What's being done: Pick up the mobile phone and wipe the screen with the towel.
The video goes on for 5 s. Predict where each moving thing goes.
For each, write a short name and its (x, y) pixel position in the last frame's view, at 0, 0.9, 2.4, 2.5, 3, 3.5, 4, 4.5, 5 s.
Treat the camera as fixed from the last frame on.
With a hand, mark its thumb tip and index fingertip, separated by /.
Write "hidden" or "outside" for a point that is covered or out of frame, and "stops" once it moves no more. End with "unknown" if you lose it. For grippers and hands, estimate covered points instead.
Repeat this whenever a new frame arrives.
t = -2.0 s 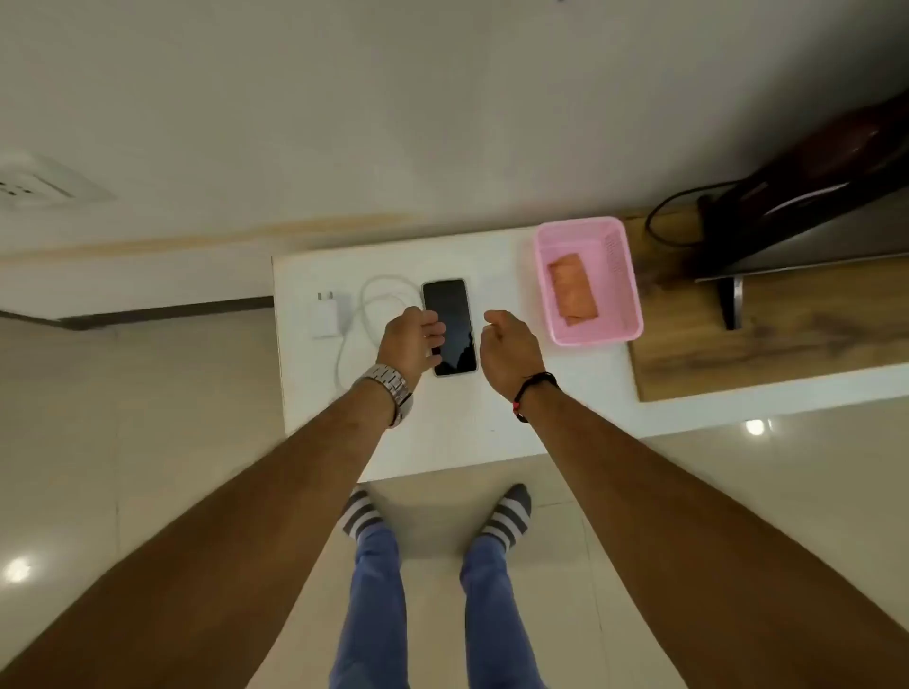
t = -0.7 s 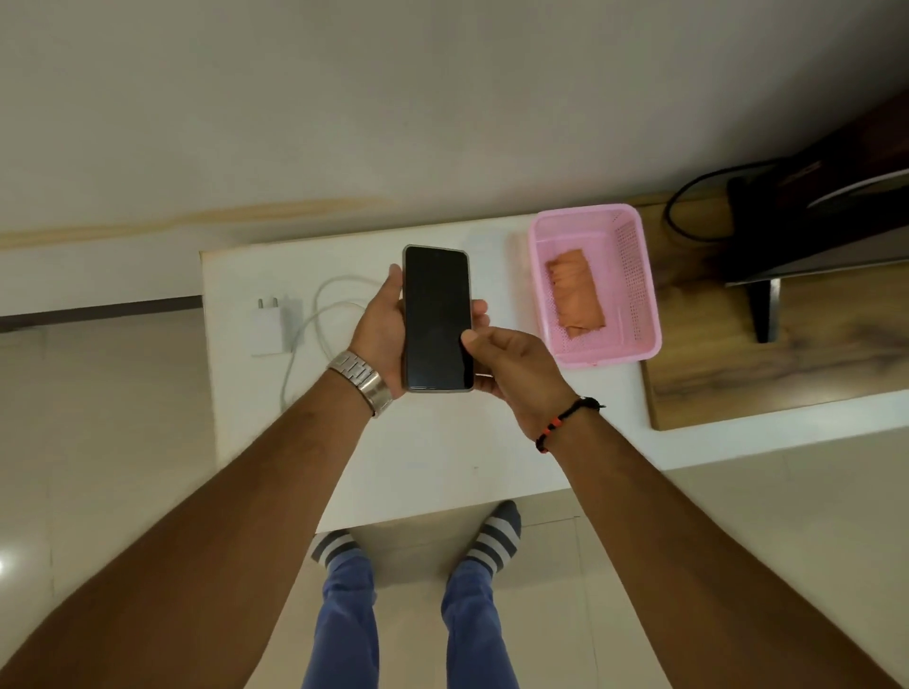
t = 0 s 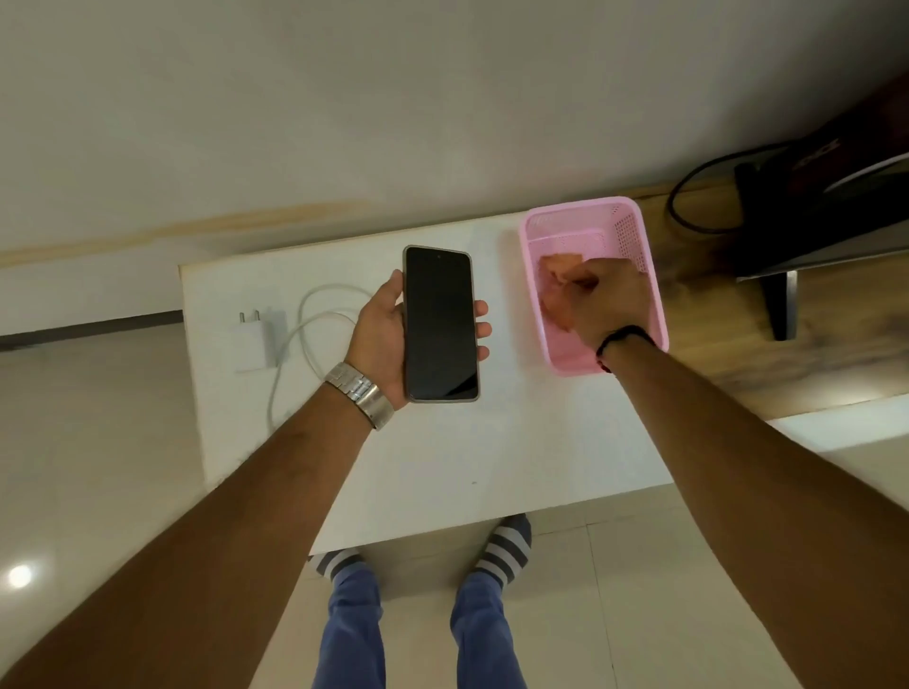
black smartphone: (440, 324) (452, 319) (462, 334) (463, 329) (445, 278) (435, 283) (433, 289) (447, 328) (435, 307)
small orange towel: (561, 286) (429, 305) (430, 245) (437, 222) (391, 371) (460, 352) (390, 420) (450, 250) (395, 358)
left hand: (401, 276)/(464, 292) (417, 269)/(477, 279) (446, 265)/(485, 287) (440, 254)/(485, 273) (409, 223)/(483, 242) (391, 218)/(479, 236) (387, 227)/(476, 241) (416, 257)/(476, 274) (398, 245)/(469, 266)
right hand: (564, 284)/(558, 280) (454, 351)/(432, 321) (457, 231)/(450, 225) (460, 215)/(456, 202) (398, 381)/(408, 359) (480, 367)/(485, 350) (442, 422)/(415, 407) (481, 250)/(481, 244) (425, 383)/(424, 356)

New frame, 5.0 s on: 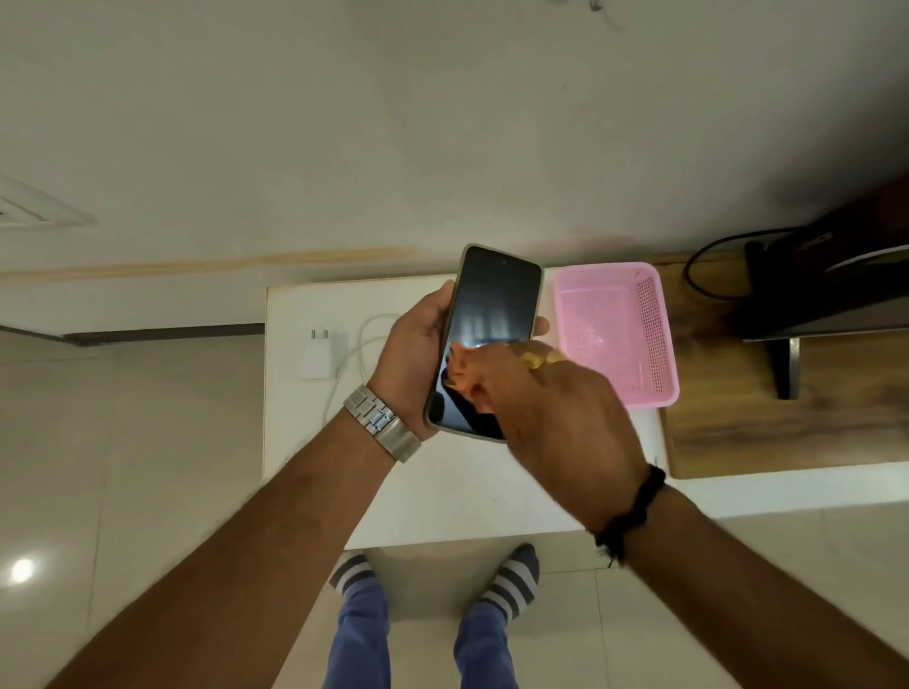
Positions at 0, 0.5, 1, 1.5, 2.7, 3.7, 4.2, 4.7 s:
black smartphone: (486, 338) (500, 372) (494, 375) (487, 364) (452, 305) (430, 298) (441, 299) (443, 296)
small orange towel: (462, 371) (512, 282) (490, 312) (479, 279) (407, 305) (430, 383) (387, 392) (456, 277)
left hand: (464, 289)/(514, 309) (485, 312)/(528, 337) (476, 313)/(514, 340) (471, 299)/(505, 321) (426, 263)/(481, 262) (374, 251)/(451, 257) (387, 248)/(465, 257) (395, 243)/(471, 246)
right hand: (479, 393)/(481, 372) (539, 279)/(537, 276) (510, 314)/(509, 311) (500, 282)/(499, 279) (437, 304)/(432, 307) (449, 389)/(453, 380) (442, 387)/(381, 338) (481, 282)/(496, 276)

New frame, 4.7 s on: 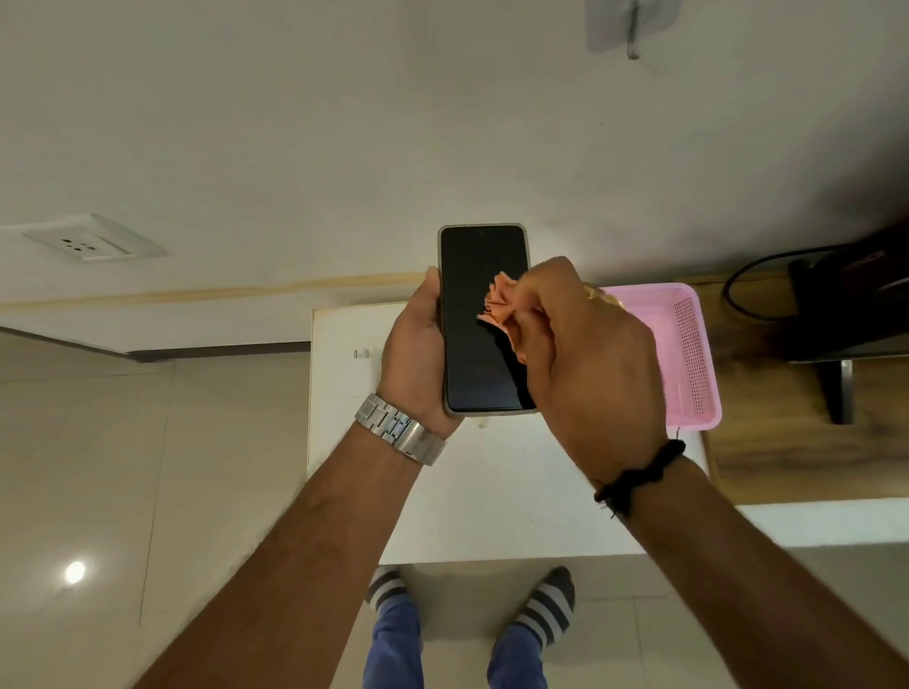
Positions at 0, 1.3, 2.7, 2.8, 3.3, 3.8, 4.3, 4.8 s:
black smartphone: (486, 321) (504, 343) (514, 355) (495, 343) (506, 367) (508, 345) (497, 337) (518, 351)
small orange towel: (501, 305) (533, 300) (503, 252) (467, 306) (488, 309) (499, 301) (466, 394) (518, 327)
left hand: (442, 272)/(513, 274) (463, 286)/(529, 298) (487, 297)/(538, 297) (481, 288)/(527, 296) (475, 314)/(528, 321) (471, 295)/(530, 298) (458, 291)/(527, 302) (484, 295)/(550, 307)
right hand: (525, 309)/(539, 304) (562, 293)/(568, 310) (519, 247)/(510, 261) (497, 325)/(473, 314) (498, 307)/(493, 314) (511, 305)/(498, 297) (496, 429)/(473, 402) (526, 338)/(519, 325)

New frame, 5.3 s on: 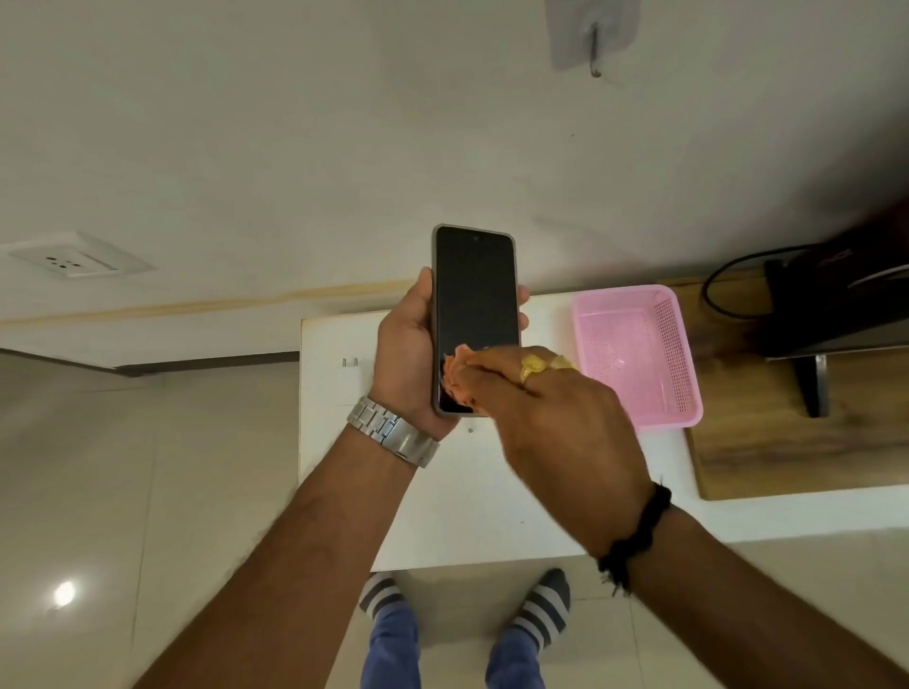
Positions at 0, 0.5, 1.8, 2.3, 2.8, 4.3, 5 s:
black smartphone: (476, 320) (494, 323) (493, 346) (488, 338) (520, 350) (490, 327) (496, 348)
small orange towel: (459, 375) (492, 330) (494, 307) (462, 327) (528, 259) (474, 356) (499, 312)
left hand: (432, 279)/(503, 284) (455, 274)/(524, 286) (459, 295)/(519, 303) (454, 290)/(512, 300) (487, 298)/(546, 309) (453, 281)/(524, 295) (459, 299)/(525, 307)
right hand: (485, 414)/(471, 376) (506, 335)/(497, 325) (510, 309)/(497, 288) (476, 347)/(464, 318) (549, 254)/(535, 249) (502, 392)/(482, 353) (512, 318)/(502, 312)

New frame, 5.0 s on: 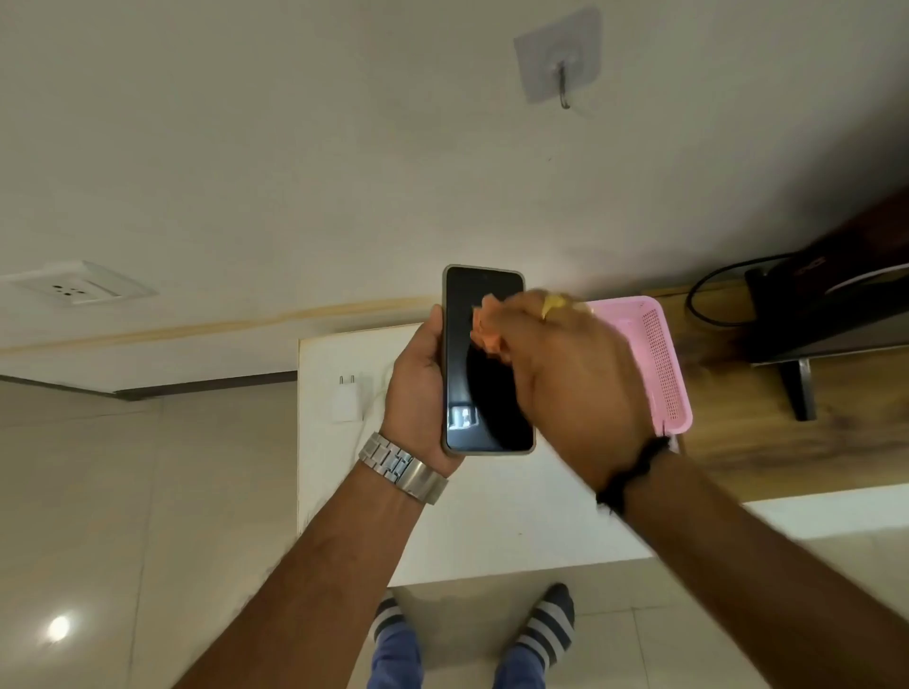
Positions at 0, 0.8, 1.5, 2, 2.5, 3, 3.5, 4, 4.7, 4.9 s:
black smartphone: (487, 361) (484, 358) (517, 371) (510, 362) (506, 369) (501, 364) (494, 344) (488, 333) (486, 347) (506, 380)
small orange towel: (487, 327) (468, 440) (488, 277) (480, 267) (493, 321) (514, 302) (509, 332) (485, 400) (463, 384) (486, 330)
left hand: (450, 315)/(514, 321) (449, 308)/(511, 321) (496, 315)/(535, 312) (484, 310)/(526, 314) (475, 320)/(534, 323) (469, 315)/(527, 321) (458, 296)/(524, 304) (446, 286)/(510, 293) (456, 306)/(518, 315) (480, 330)/(528, 334)
right hand: (499, 331)/(491, 327) (480, 458)/(458, 412) (494, 269)/(484, 268) (488, 254)/(476, 263) (502, 310)/(495, 315) (533, 304)/(513, 292) (517, 340)/(514, 328) (514, 444)/(503, 390) (479, 393)/(457, 385) (489, 320)/(480, 320)

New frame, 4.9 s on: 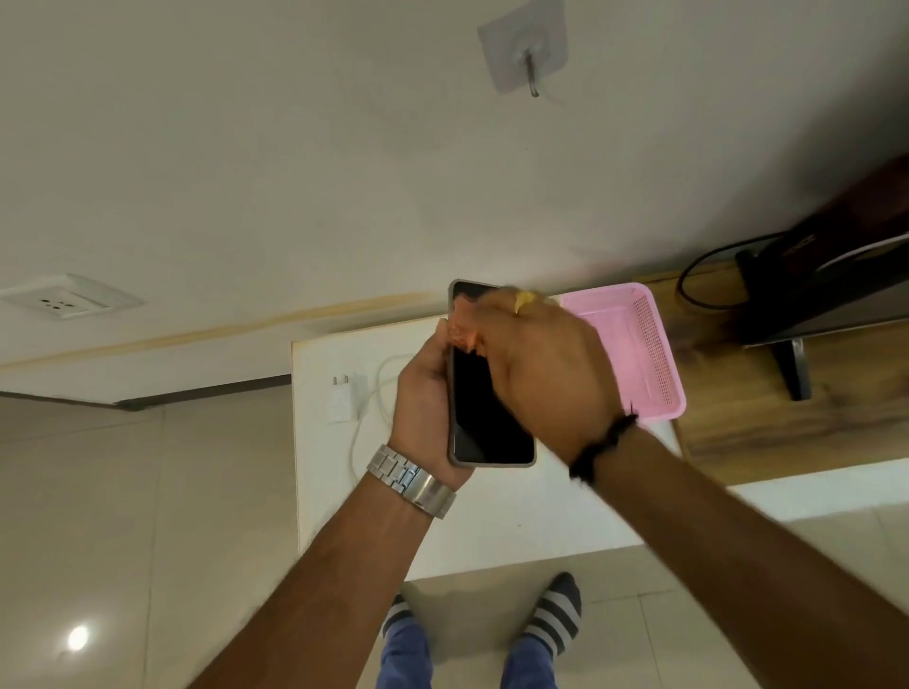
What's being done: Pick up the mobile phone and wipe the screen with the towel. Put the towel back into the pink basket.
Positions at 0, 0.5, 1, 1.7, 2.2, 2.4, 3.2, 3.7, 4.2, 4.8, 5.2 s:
black smartphone: (489, 374) (492, 364) (506, 370) (483, 354) (468, 352) (501, 374) (485, 363) (488, 378) (482, 390) (482, 406) (483, 404)
small orange towel: (463, 325) (502, 293) (481, 286) (444, 343) (478, 406) (528, 288) (466, 393) (477, 435) (523, 400) (522, 425) (523, 420)
left hand: (460, 326)/(508, 327) (463, 316)/(510, 319) (477, 322)/(520, 324) (462, 316)/(504, 320) (432, 307)/(494, 313) (468, 325)/(531, 330) (455, 324)/(510, 331) (457, 344)/(504, 353) (479, 372)/(484, 372) (476, 390)/(456, 407) (504, 388)/(503, 401)
right hand: (463, 315)/(457, 316) (508, 286)/(500, 287) (488, 277)/(481, 277) (454, 341)/(433, 340) (510, 434)/(478, 399) (534, 274)/(524, 291) (473, 399)/(460, 388) (488, 469)/(478, 422) (530, 398)/(520, 381) (526, 432)/(519, 420) (522, 432)/(517, 426)

